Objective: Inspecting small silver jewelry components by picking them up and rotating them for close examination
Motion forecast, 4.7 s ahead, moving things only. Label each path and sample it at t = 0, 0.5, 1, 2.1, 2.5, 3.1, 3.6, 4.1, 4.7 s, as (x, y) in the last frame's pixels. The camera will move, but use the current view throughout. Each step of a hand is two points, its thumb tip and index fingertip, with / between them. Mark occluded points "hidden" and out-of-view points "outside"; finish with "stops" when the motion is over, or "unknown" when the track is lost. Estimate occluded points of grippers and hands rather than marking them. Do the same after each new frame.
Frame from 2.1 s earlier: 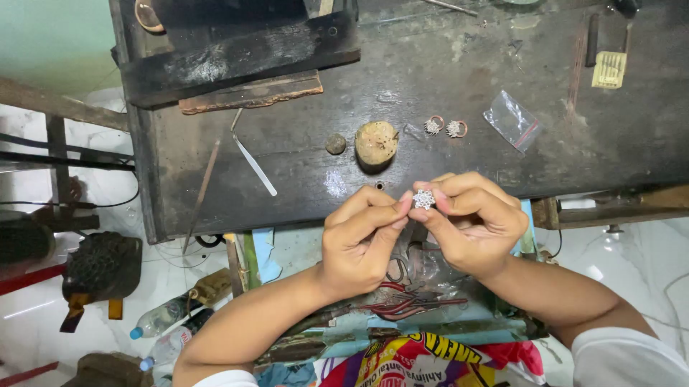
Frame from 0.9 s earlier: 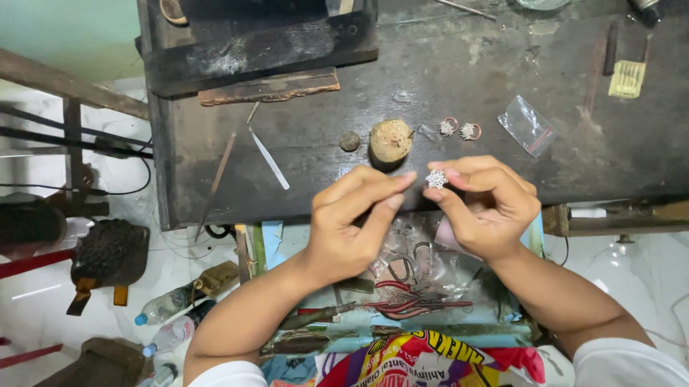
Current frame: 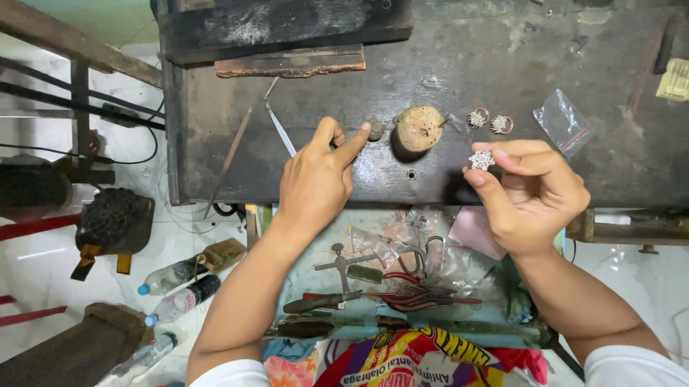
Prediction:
ring with silver flower-shaped cluster head: (481, 160) (482, 157) (482, 158) (474, 163) (468, 183) (473, 195) stops
left hand: (338, 163)/(367, 130) (343, 168)/(356, 155) (343, 170)/(352, 158) (344, 166)/(354, 157) (416, 205)/(447, 193) (429, 207)/(470, 196) (426, 211)/(467, 198) (427, 209)/(465, 197) (424, 206)/(464, 198)
right hand: (473, 167)/(500, 168) (475, 162)/(501, 163) (475, 164)/(501, 165) (467, 173)/(490, 158) (462, 196)/(483, 178) (468, 203)/(490, 191) (464, 203)/(489, 198) stops

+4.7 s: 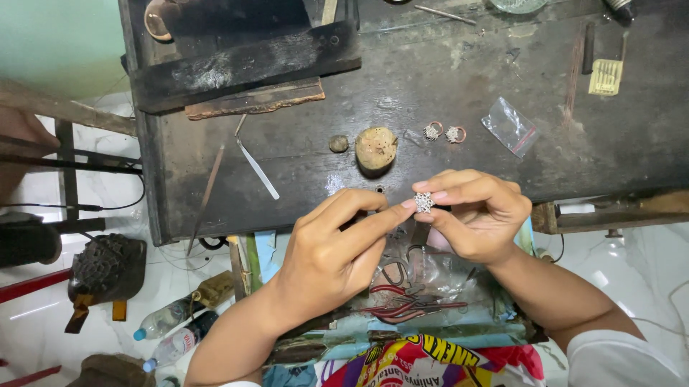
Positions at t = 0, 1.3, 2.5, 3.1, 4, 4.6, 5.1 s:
left hand: (378, 217)/(409, 206) (379, 217)/(407, 207) (383, 221)/(410, 208) (379, 232)/(406, 205) (383, 211)/(408, 205) (386, 210)/(402, 196) (392, 212)/(405, 195)
right hand: (419, 211)/(440, 201) (416, 211)/(436, 201) (417, 213)/(436, 203) (413, 212)/(432, 205) (412, 208)/(425, 184) (415, 212)/(427, 189) (413, 215)/(432, 193)

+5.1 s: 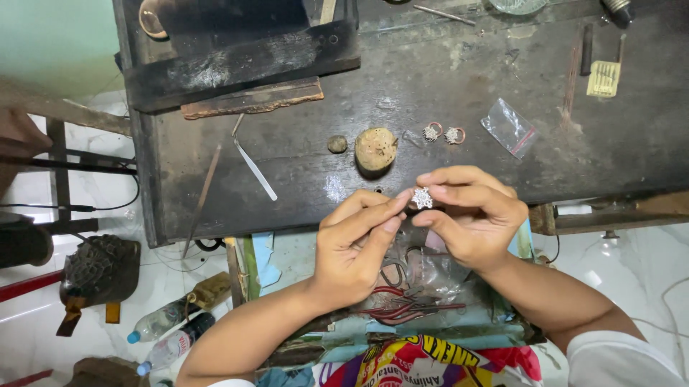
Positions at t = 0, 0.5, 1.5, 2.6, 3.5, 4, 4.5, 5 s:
ring with silver flower-shaped cluster head: (422, 198) (420, 203) (419, 206) (432, 205) (424, 213) (423, 213) (421, 210) (417, 206)
left hand: (394, 213)/(407, 196) (399, 216)/(407, 200) (403, 219)/(413, 223) (341, 172)/(352, 155) (385, 234)/(405, 216) (388, 234)/(406, 218) (385, 231)/(405, 216) (379, 227)/(402, 213)
right hand: (414, 217)/(433, 194) (415, 214)/(431, 206) (415, 215)/(429, 209) (426, 216)/(446, 205) (426, 221)/(439, 208) (421, 221)/(436, 209) (418, 219)/(435, 208) (415, 214)/(431, 205)

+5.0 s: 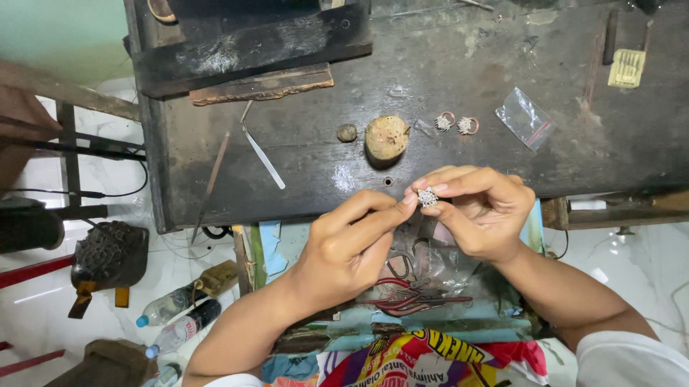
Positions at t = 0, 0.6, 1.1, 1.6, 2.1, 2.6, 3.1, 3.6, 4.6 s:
ring with silver flower-shaped cluster head: (426, 197) (433, 197) (439, 185) (430, 186) (434, 183) (430, 189) (430, 189) (430, 189) (421, 194)
left hand: (387, 217)/(412, 203) (332, 163)/(348, 151) (322, 149)/(338, 138) (316, 158)/(337, 142) (325, 184)/(331, 176) (326, 183)/(332, 177) (327, 185)/(332, 172) (324, 183)/(331, 174) (374, 211)/(397, 196)
right hand: (424, 205)/(441, 196) (430, 207)/(444, 193) (436, 195)/(454, 181) (428, 196)/(443, 180) (430, 193)/(446, 177) (428, 199)/(442, 180) (432, 200)/(446, 184) (432, 201)/(447, 184) (420, 205)/(432, 185)

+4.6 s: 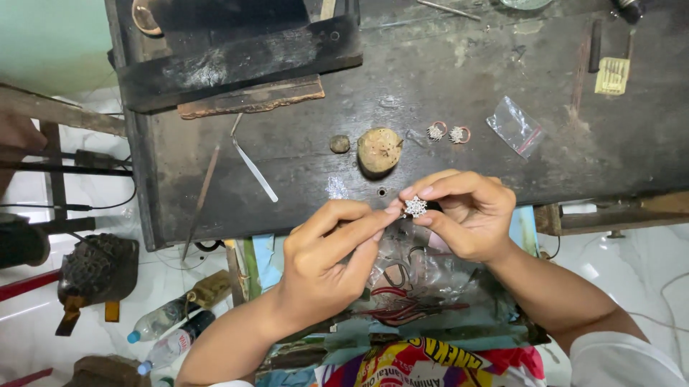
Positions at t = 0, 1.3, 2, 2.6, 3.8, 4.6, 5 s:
left hand: (368, 225)/(392, 211) (368, 224)/(395, 215) (374, 224)/(396, 221) (372, 223)/(397, 221) (374, 229)/(398, 231) (393, 229)/(404, 217) (396, 230)/(404, 217)
right hand: (414, 217)/(426, 197) (408, 218)/(420, 202) (406, 220)/(414, 204) (406, 220)/(413, 204) (403, 213)/(414, 215) (418, 224)/(435, 211) (411, 226)/(432, 220)

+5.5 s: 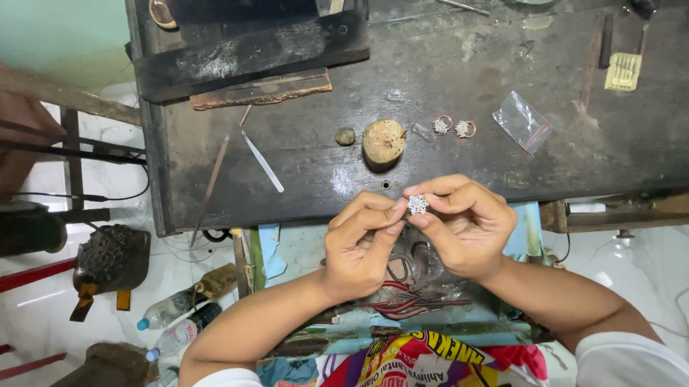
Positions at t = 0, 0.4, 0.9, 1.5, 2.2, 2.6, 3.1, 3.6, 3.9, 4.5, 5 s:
ring with silver flower-shaped cluster head: (417, 204) (416, 214) (419, 219) (424, 217) (423, 212) (423, 208) (421, 207) (420, 208) (421, 208) (424, 196) (425, 194)
left hand: (397, 218)/(405, 208) (402, 217)/(408, 221) (406, 225)/(413, 233) (408, 226)/(417, 229) (397, 223)/(408, 209) (396, 222)/(409, 205) (394, 222)/(407, 206) (392, 223)/(405, 206) (391, 221)/(405, 207) (315, 155)/(325, 143) (316, 164)/(339, 148)
right hand: (410, 214)/(430, 214) (412, 222)/(432, 225) (414, 221)/(431, 227) (420, 220)/(434, 222) (415, 223)/(431, 208) (415, 222)/(437, 198) (411, 221)/(431, 212) (409, 220)/(433, 214) (411, 222)/(432, 212) (417, 212)/(437, 200) (415, 207)/(440, 197)

